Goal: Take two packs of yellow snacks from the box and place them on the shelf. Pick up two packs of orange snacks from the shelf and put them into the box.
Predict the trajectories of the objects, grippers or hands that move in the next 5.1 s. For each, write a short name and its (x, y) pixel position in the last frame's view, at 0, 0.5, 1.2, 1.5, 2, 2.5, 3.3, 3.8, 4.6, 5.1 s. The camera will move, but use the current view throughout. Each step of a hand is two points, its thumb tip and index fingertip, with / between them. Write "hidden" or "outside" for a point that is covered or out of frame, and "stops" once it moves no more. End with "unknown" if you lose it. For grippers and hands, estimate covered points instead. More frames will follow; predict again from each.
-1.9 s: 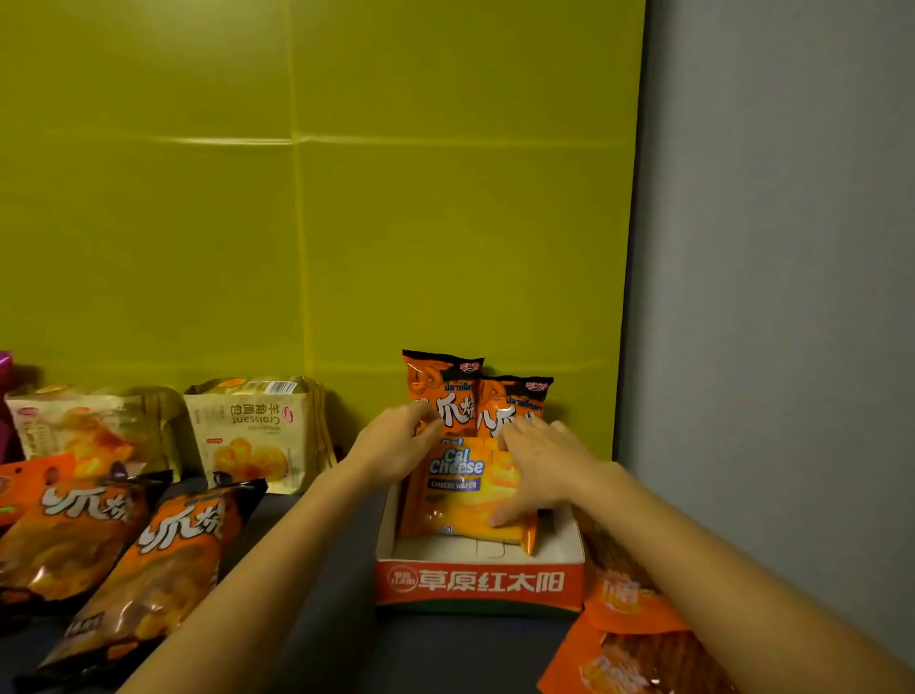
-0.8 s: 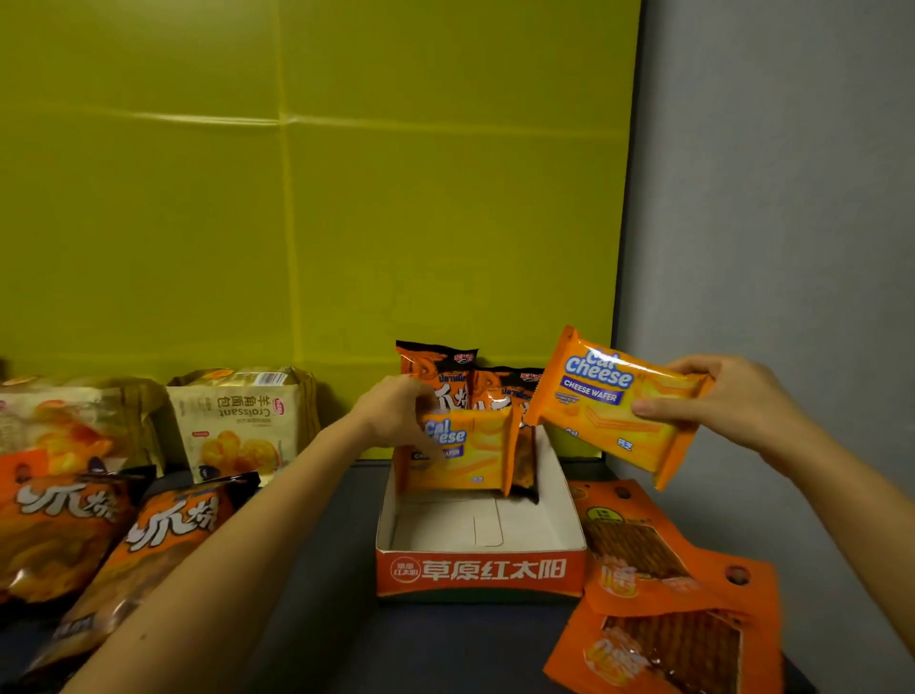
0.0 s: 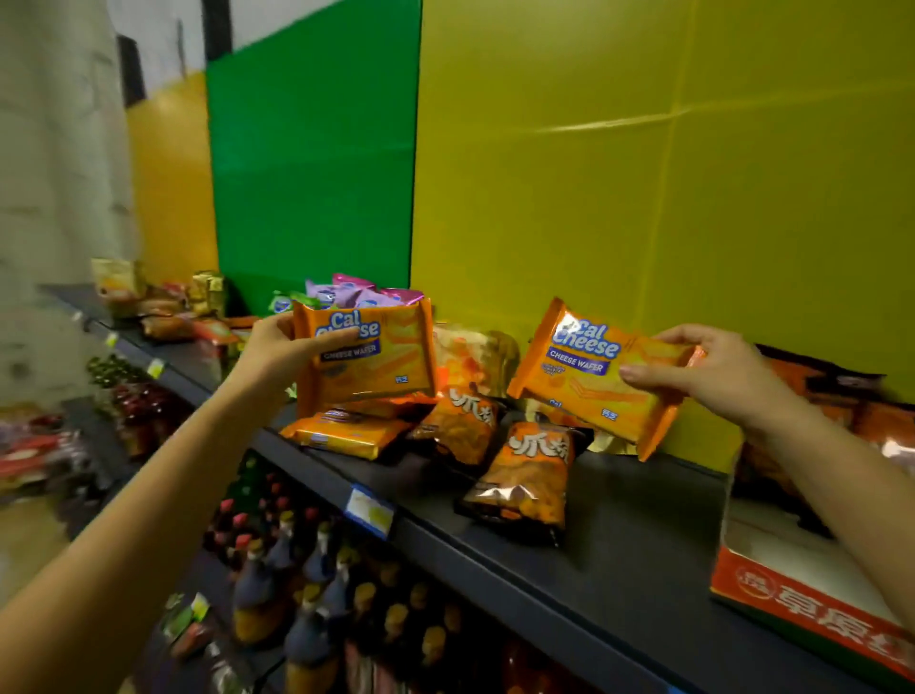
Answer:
yellow Cal Cheese wafer pack: (605, 378) (306, 345) (208, 275) (228, 266) (257, 276) (264, 294) (287, 326) (271, 320) stops
yellow Cal Cheese wafer pack: (366, 356) (39, 360) (44, 300) (109, 283) (212, 296) (239, 328) (225, 329) stops
left hand: (358, 332)/(349, 325) (18, 332)/(23, 330) (29, 281)/(23, 277) (97, 266)/(97, 261) (205, 283)/(205, 280) (230, 315)/(243, 320) (202, 339)/(234, 322) (219, 338)/(241, 325) (136, 286)/(142, 288) unknown
right hand: (612, 382)/(631, 349) (303, 344)/(331, 323) (203, 267)/(228, 256) (225, 257)/(246, 247) (255, 268)/(276, 261) (273, 288)/(275, 288) (288, 317)/(311, 317) (257, 302)/(271, 303) (169, 292)/(185, 297) (156, 313)/(201, 314)

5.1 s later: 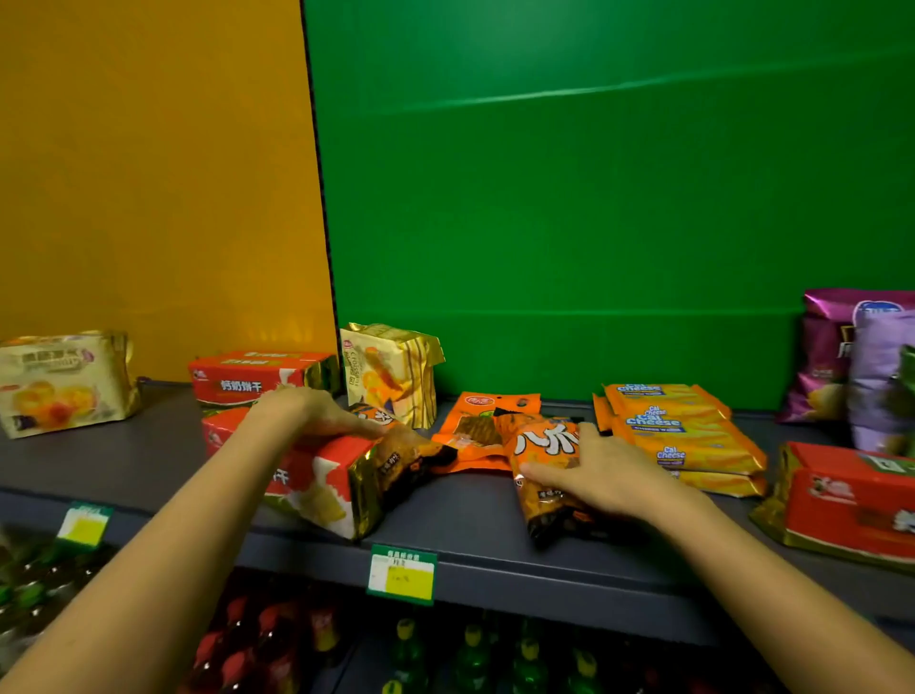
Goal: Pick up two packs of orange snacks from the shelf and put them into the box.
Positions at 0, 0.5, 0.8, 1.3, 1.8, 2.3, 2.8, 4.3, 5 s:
orange and black snack bag: (402, 445) (409, 449) (410, 451) (426, 420) (512, 327) outside outside outside outside
orange and black snack bag: (555, 475) (553, 473) (552, 474) (556, 468) (708, 400) hidden hidden outside outside
right hand: (518, 461)/(574, 430) (520, 465)/(580, 446) (519, 464)/(579, 446) (516, 469)/(567, 446) (657, 413)/(721, 366) outside unknown

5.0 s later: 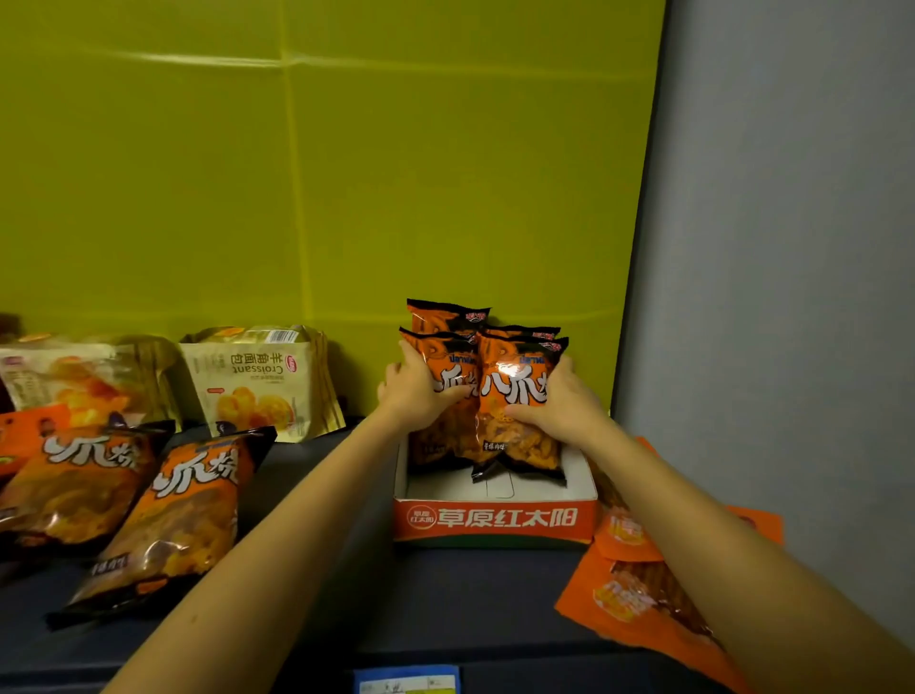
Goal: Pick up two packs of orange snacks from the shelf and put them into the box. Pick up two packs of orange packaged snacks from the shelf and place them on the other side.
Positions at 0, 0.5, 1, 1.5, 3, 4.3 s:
flat orange spicy strip packet: (625, 508) (625, 508) (668, 508) (680, 491) outside outside
flat orange spicy strip packet: (658, 594) (658, 594) (705, 607) (709, 609) hidden hidden
left hand: (471, 388)/(408, 337) (456, 371)/(406, 323) (698, 582)/(616, 559) (735, 626)/(629, 588) unknown
right hand: (500, 405)/(553, 359) (588, 388)/(619, 384) (625, 496)/(659, 496) (644, 478)/(652, 474) outside outside

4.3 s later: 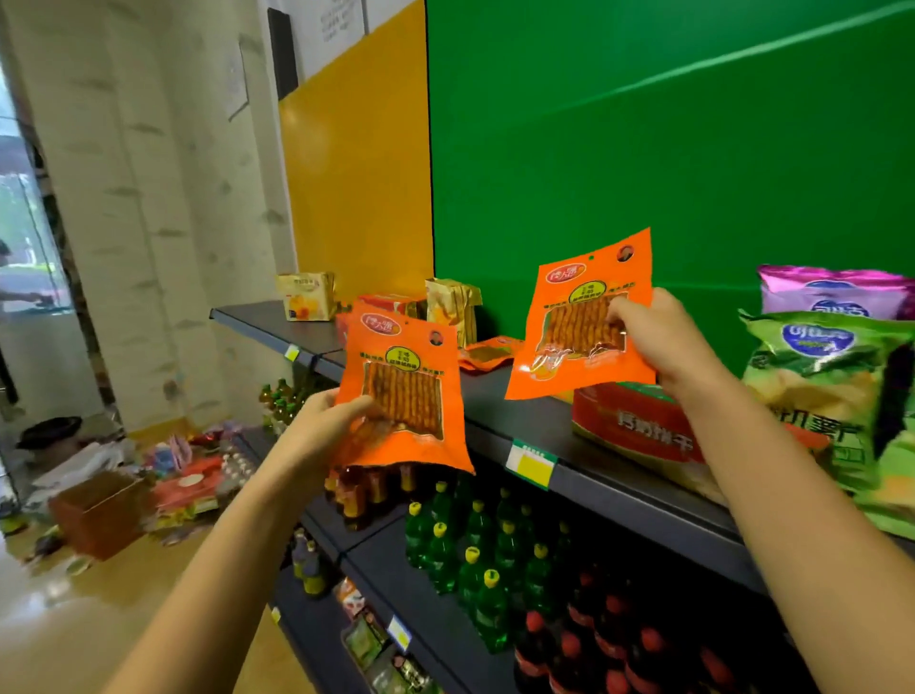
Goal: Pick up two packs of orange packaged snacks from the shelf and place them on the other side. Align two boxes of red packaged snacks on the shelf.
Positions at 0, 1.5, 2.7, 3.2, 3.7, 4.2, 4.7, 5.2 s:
flat orange spicy strip packet: (586, 318) (490, 319) (480, 349) stops
flat orange spicy strip packet: (403, 389) (480, 356) (466, 366) stops
red biscuit box: hidden (356, 340) (357, 336) (326, 324) (246, 303) (285, 291) (346, 300) (337, 293)
red biscuit box: (672, 436) (672, 436) (672, 436) (581, 391) (375, 310) (301, 305) (313, 305) (310, 299)
left hand: (386, 409)/(390, 405) (449, 334)/(451, 327) (357, 364)/(398, 326) (345, 349)/(363, 316) (277, 323)/(290, 288) (315, 312)/(330, 277) (370, 317)/(386, 292) (351, 277)/(358, 279)
right hand: (605, 311)/(609, 311) (509, 322)/(500, 321) (564, 392)/(601, 356) (518, 382)/(587, 364) (347, 313)/(402, 299) (298, 321)/(326, 297) (318, 322)/(337, 300) (323, 317)/(345, 302)

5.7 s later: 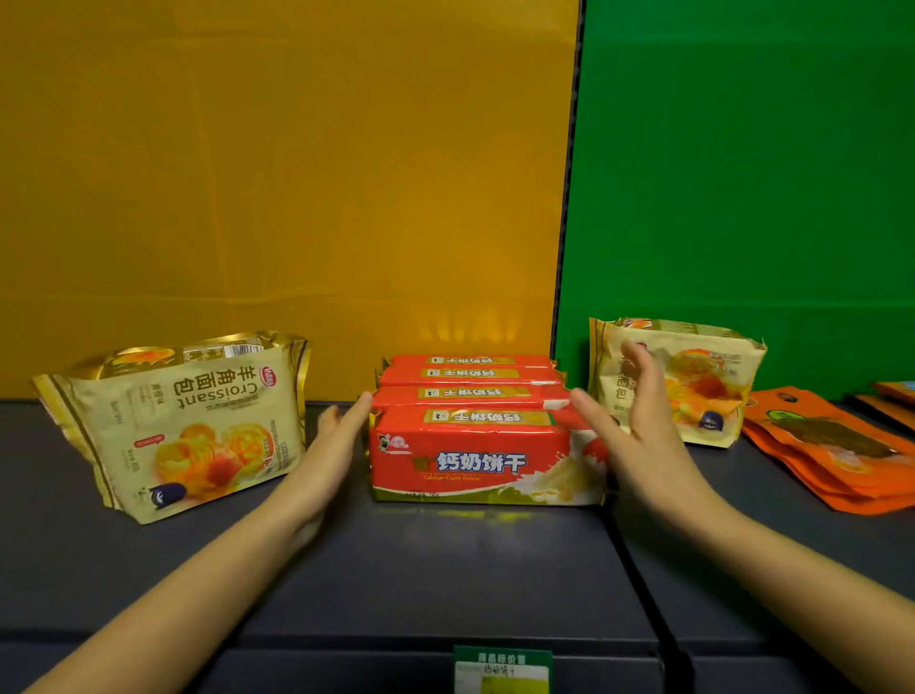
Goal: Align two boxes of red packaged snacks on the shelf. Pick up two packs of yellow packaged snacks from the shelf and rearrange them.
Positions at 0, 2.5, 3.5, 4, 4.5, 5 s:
pale yellow croissant bag: (186, 425) (501, 276) outside outside outside outside
pale yellow croissant bag: (676, 381) outside hidden hidden hidden hidden
left hand: (380, 383)/(353, 394) (530, 245)/(474, 186) outside outside outside outside
right hand: (568, 387)/(613, 331) outside unknown

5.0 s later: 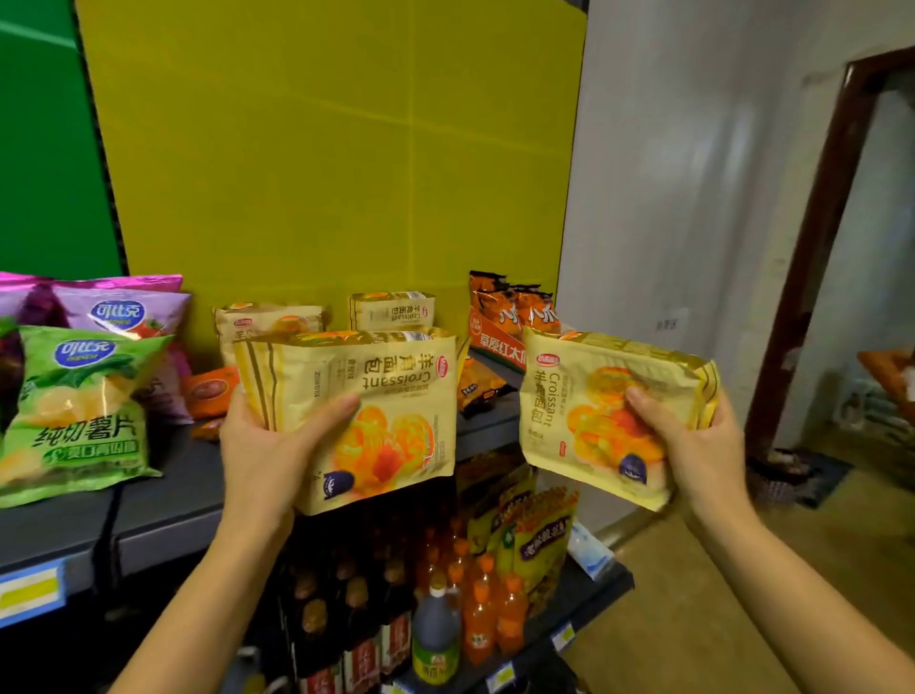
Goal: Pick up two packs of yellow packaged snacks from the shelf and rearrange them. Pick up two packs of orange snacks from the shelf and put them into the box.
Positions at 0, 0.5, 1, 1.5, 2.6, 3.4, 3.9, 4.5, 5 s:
pale yellow croissant bag: (355, 415) (402, 309) (398, 292) (424, 303) (508, 354) stops
pale yellow croissant bag: (612, 415) (547, 321) (491, 336) (534, 309) stops
orange and black snack bag: (479, 384) (479, 384) (479, 384) (468, 371) (592, 317) (590, 322) (630, 303) (665, 275) (597, 293)
orange and black snack bag: hidden (407, 378) (407, 378) (407, 378) (407, 378) (411, 339) (543, 240) (599, 279) (554, 310)
left hand: (364, 403)/(305, 360) (398, 298)/(364, 279) (399, 275)/(347, 252) (428, 291)/(360, 270) (461, 342)/(425, 321) (418, 345)/(371, 334) (542, 261)/(496, 235) (600, 294)/(571, 277) (556, 325)/(520, 307)
right hand: (631, 390)/(657, 364) (561, 303)/(580, 294) (489, 343)/(523, 319) (457, 371)/(456, 356) (584, 331)/(583, 310) (582, 336)/(583, 312) (621, 312)/(628, 294) (660, 280)/(652, 268) (593, 299)/(582, 289)

